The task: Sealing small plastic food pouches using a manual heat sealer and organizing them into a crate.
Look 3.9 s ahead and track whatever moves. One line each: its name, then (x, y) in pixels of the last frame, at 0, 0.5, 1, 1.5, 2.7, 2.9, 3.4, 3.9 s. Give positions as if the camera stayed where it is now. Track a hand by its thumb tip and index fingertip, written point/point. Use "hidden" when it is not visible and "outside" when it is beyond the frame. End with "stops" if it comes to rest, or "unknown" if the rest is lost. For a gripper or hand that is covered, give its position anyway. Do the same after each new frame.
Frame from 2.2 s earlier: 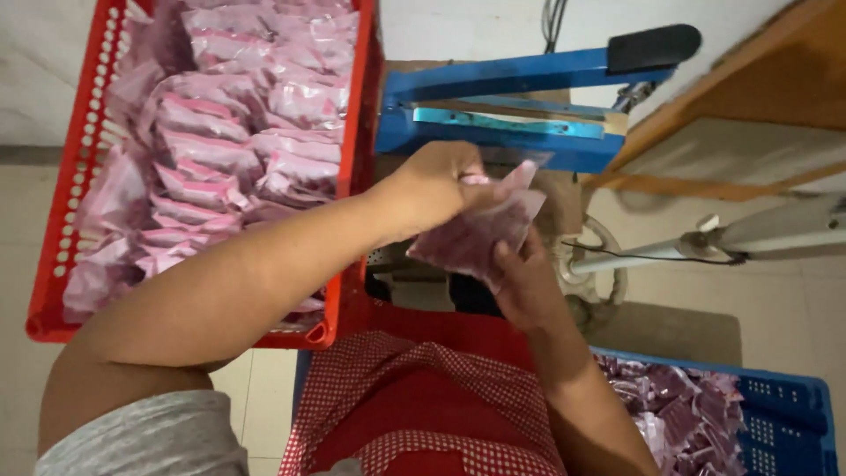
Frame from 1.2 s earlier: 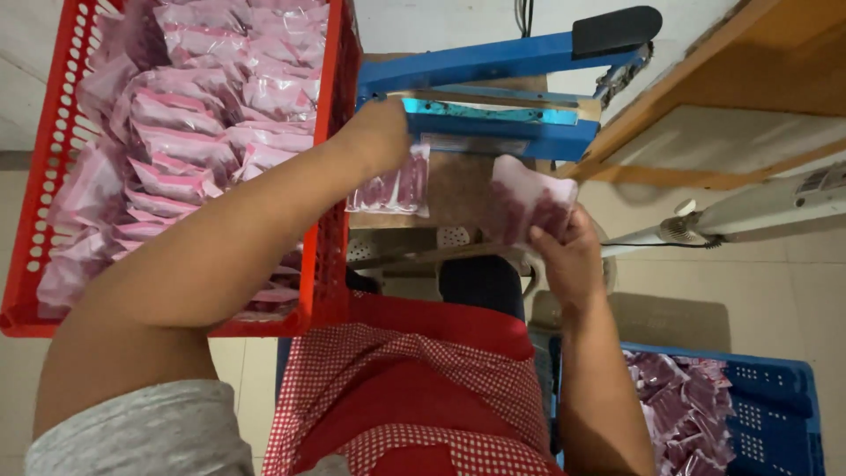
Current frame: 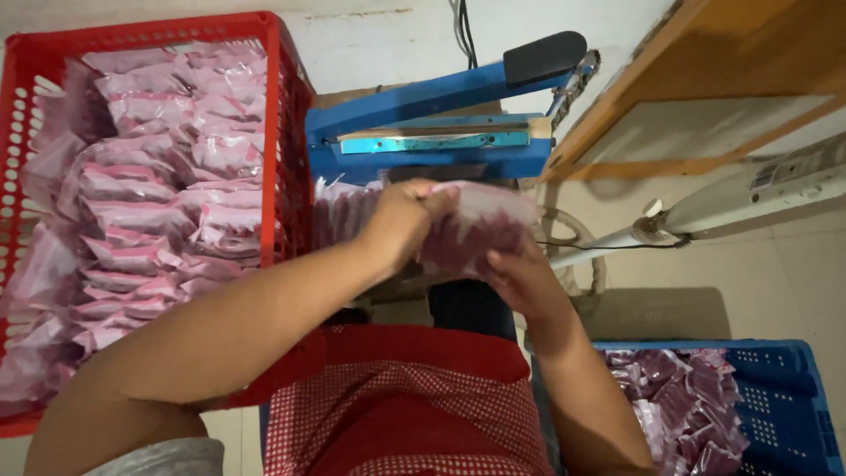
pink food pouch: (478, 230) (450, 156) (459, 157) (466, 163) (435, 212) (422, 231) (448, 229) (448, 229)
pink food pouch: (344, 212) (344, 212) (344, 212) (344, 212) (344, 212) (344, 212) (334, 231) (333, 213)
blue heat sealer lever with black grip: (452, 90) (452, 90) (468, 107) (447, 128) (462, 93) stops
left hand: (456, 196)/(462, 199) (401, 152)/(397, 152) (525, 34)/(494, 43) (504, 83)/(492, 76) (381, 23)/(361, 39) (351, 65)/(340, 91) (317, 141)/(318, 145) (363, 188)/(333, 127)
right hand: (473, 241)/(477, 214) (462, 159)/(454, 161) (467, 161)/(448, 154) (462, 170)/(454, 160) (454, 208)/(469, 191) (429, 197)/(429, 196) (376, 195)/(381, 197) (427, 147)/(432, 143)

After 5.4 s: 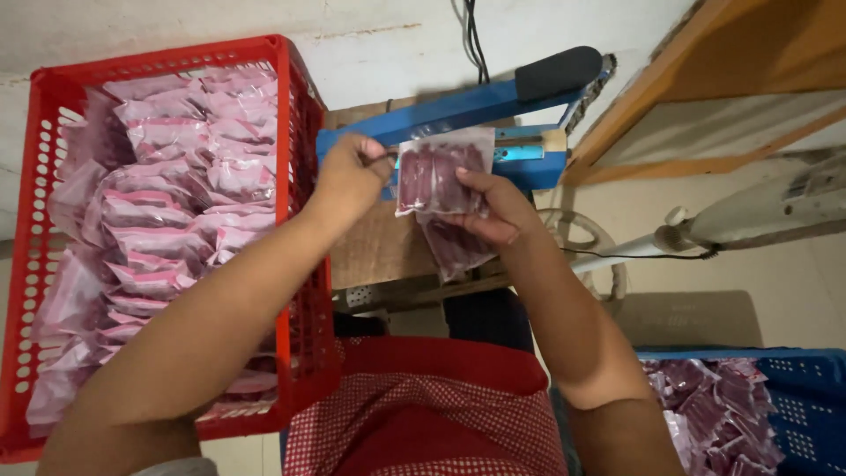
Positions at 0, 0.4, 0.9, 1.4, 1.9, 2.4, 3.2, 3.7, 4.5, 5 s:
pink food pouch: (456, 247) (456, 247) (456, 247) (456, 247) (456, 247) (460, 252) (600, 338) (648, 467) hidden hidden
pink food pouch: (444, 173) (441, 171) (460, 177) (461, 182) (445, 179) (444, 209) (601, 322) (650, 461) hidden hidden
blue heat sealer lever with black grip: (465, 106) (465, 106) (453, 132) (451, 133) (459, 124) (454, 106) stops
left hand: (394, 156)/(380, 154) (498, 24)/(476, 36) (509, 83)/(492, 83) (491, 90)/(490, 94) (505, 69)/(486, 75) (437, 97)/(415, 107) (296, 335)/(303, 308) (242, 328)/(241, 310) (215, 361)/(225, 337) (212, 363)/(218, 342)
right hand: (449, 167)/(443, 165) (453, 172)/(441, 164) (456, 174)/(446, 167) (452, 178)/(444, 169) (448, 183)/(443, 170) (457, 219)/(472, 213) (604, 350)/(621, 318) (683, 343)/(681, 328) (573, 142)/(585, 164) (580, 151)/(582, 166)

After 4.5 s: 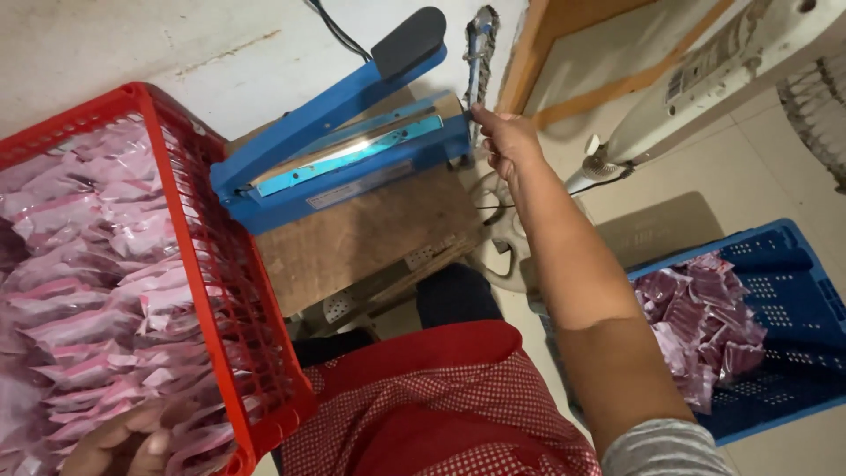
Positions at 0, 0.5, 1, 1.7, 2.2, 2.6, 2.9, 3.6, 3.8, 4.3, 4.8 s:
bunch of pink food pouches: hidden hidden hidden outside (26, 389) outside outside (264, 273) (259, 260) (244, 267) (224, 271)
left hand: (166, 430)/(174, 402) (161, 433)/(164, 410) (15, 340)/(37, 357) outside (16, 393)/(6, 384) outside/(9, 365) outside (265, 218)/(271, 215) (185, 238)/(189, 228) (4, 363)/outside (22, 303)/(4, 319)
right hand: (472, 103)/(491, 121) (483, 109)/(490, 123) (502, 326)/(517, 301) (450, 320)/(461, 277) (453, 319)/(467, 277) (455, 317)/(468, 276) (433, 313)/(437, 274) (308, 282)/(291, 258) (311, 271)/(290, 246) (311, 282)/(290, 248) (312, 291)/(292, 248)

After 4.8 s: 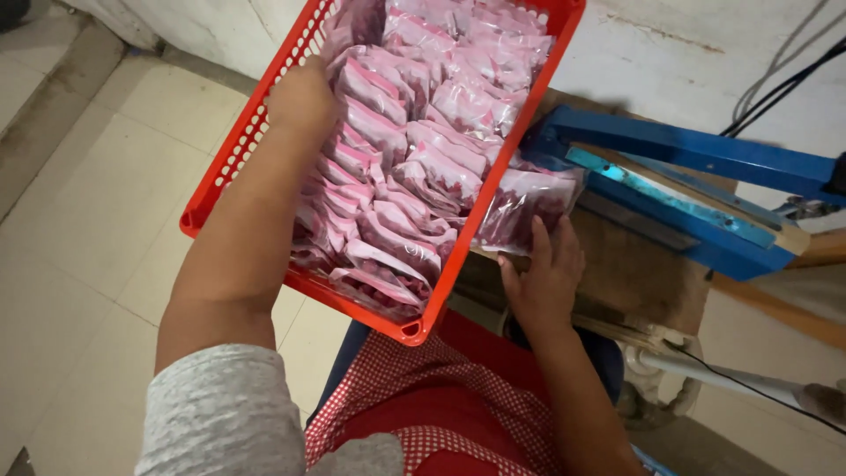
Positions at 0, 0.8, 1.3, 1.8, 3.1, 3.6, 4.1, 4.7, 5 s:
bunch of pink food pouches: (529, 206) (566, 243) stops
pink food pouch: hidden (561, 169) (612, 250) (615, 256) (556, 341) (567, 328) (667, 321) (693, 329) (653, 325)
pink food pouch: hidden (594, 172) (661, 251) (661, 240) (683, 263) stops
pink food pouch: hidden (549, 154) (607, 230) (566, 224) (553, 212) stops
left hand: (339, 78)/(318, 76) (511, 119)/(512, 133) (605, 215)/(604, 208) (595, 211)/(602, 191) (581, 307)/(617, 304) (613, 297)/(624, 275) (650, 274)/(647, 265) (671, 306)/(673, 290) (658, 302)/(661, 285)
right hand: (503, 259)/(537, 221) (577, 280)/(613, 254) (607, 270)/(648, 258) (605, 274)/(627, 260) (558, 355)/(553, 320) (576, 347)/(575, 319) (714, 337)/(692, 322) (769, 342)/(731, 350) (657, 360)/(659, 325)

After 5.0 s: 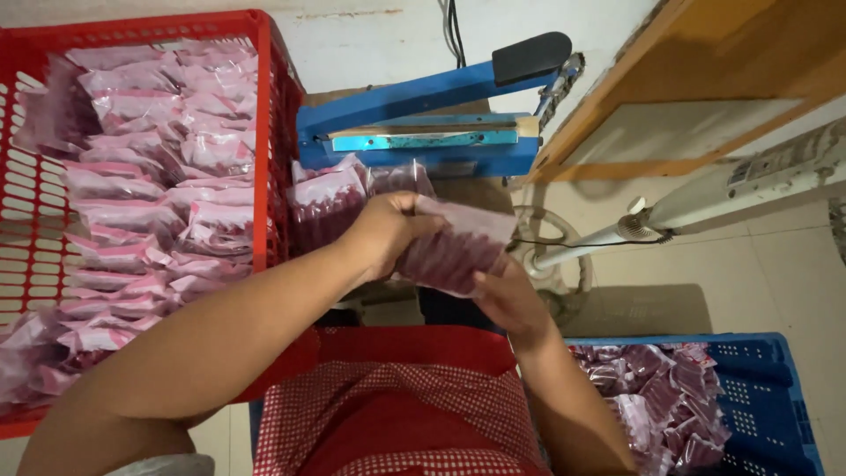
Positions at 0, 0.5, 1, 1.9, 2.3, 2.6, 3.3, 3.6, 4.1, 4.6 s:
blue heat sealer lever with black grip: (436, 90) (436, 90) (436, 90) (431, 120) (430, 118) (432, 121) (452, 84) stops
pink food pouch: (456, 247) (445, 143) (453, 134) (461, 118) (463, 123) (466, 143) (453, 144) (473, 153) (472, 222) (481, 202)
pink food pouch: (399, 181) (399, 181) (399, 181) (399, 181) (399, 181) (399, 181) (399, 181) (399, 181) (413, 208) (400, 208)
left hand: (452, 227)/(451, 212) (402, 130)/(405, 138) (446, 54)/(438, 51) (477, 77)/(477, 72) (482, 78)/(480, 79) (473, 83)/(469, 98) (495, 6)/(470, 31) (456, 62)/(441, 57) (401, 210)/(391, 205) (387, 233)/(383, 219)
right hand: (465, 275)/(459, 246) (448, 168)/(445, 153) (451, 162)/(442, 156) (455, 165)/(445, 160) (453, 164)/(445, 158) (454, 165)/(447, 158) (454, 158)/(449, 156) (482, 167)/(468, 131) (483, 198)/(504, 166) (410, 212)/(424, 201)

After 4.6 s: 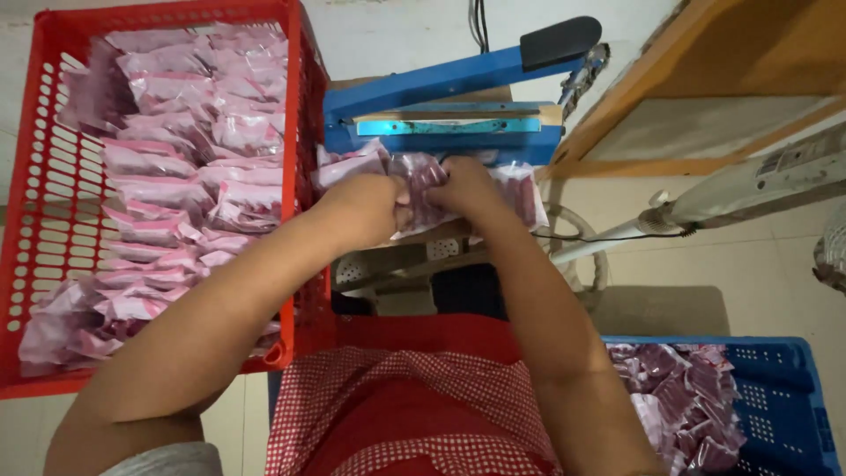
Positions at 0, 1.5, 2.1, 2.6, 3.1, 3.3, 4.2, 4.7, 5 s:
blue heat sealer lever with black grip: (465, 73) (465, 73) (465, 73) (459, 102) (458, 104) (456, 107) (468, 73) stops
pink food pouch: (419, 189) (453, 165) (447, 138) (468, 153) (467, 151) (467, 154) (452, 153) (478, 182) (478, 182)
pink food pouch: (352, 168) (352, 168) (352, 168) (352, 168) (352, 168) (352, 168) (352, 168) (324, 191) (309, 198)
left hand: (405, 215)/(401, 202) (419, 149)/(414, 146) (472, 25)/(450, 30) (527, 52)/(507, 51) (506, 65)/(503, 61) (505, 68)/(501, 71) unknown
right hand: (427, 198)/(441, 187) (463, 171)/(459, 163) (461, 137)/(449, 138) (462, 147)/(450, 143) (461, 154)/(451, 151) (459, 155)/(450, 148) (462, 163)/(462, 160) (393, 159)/(393, 151) (373, 164)/(381, 171)

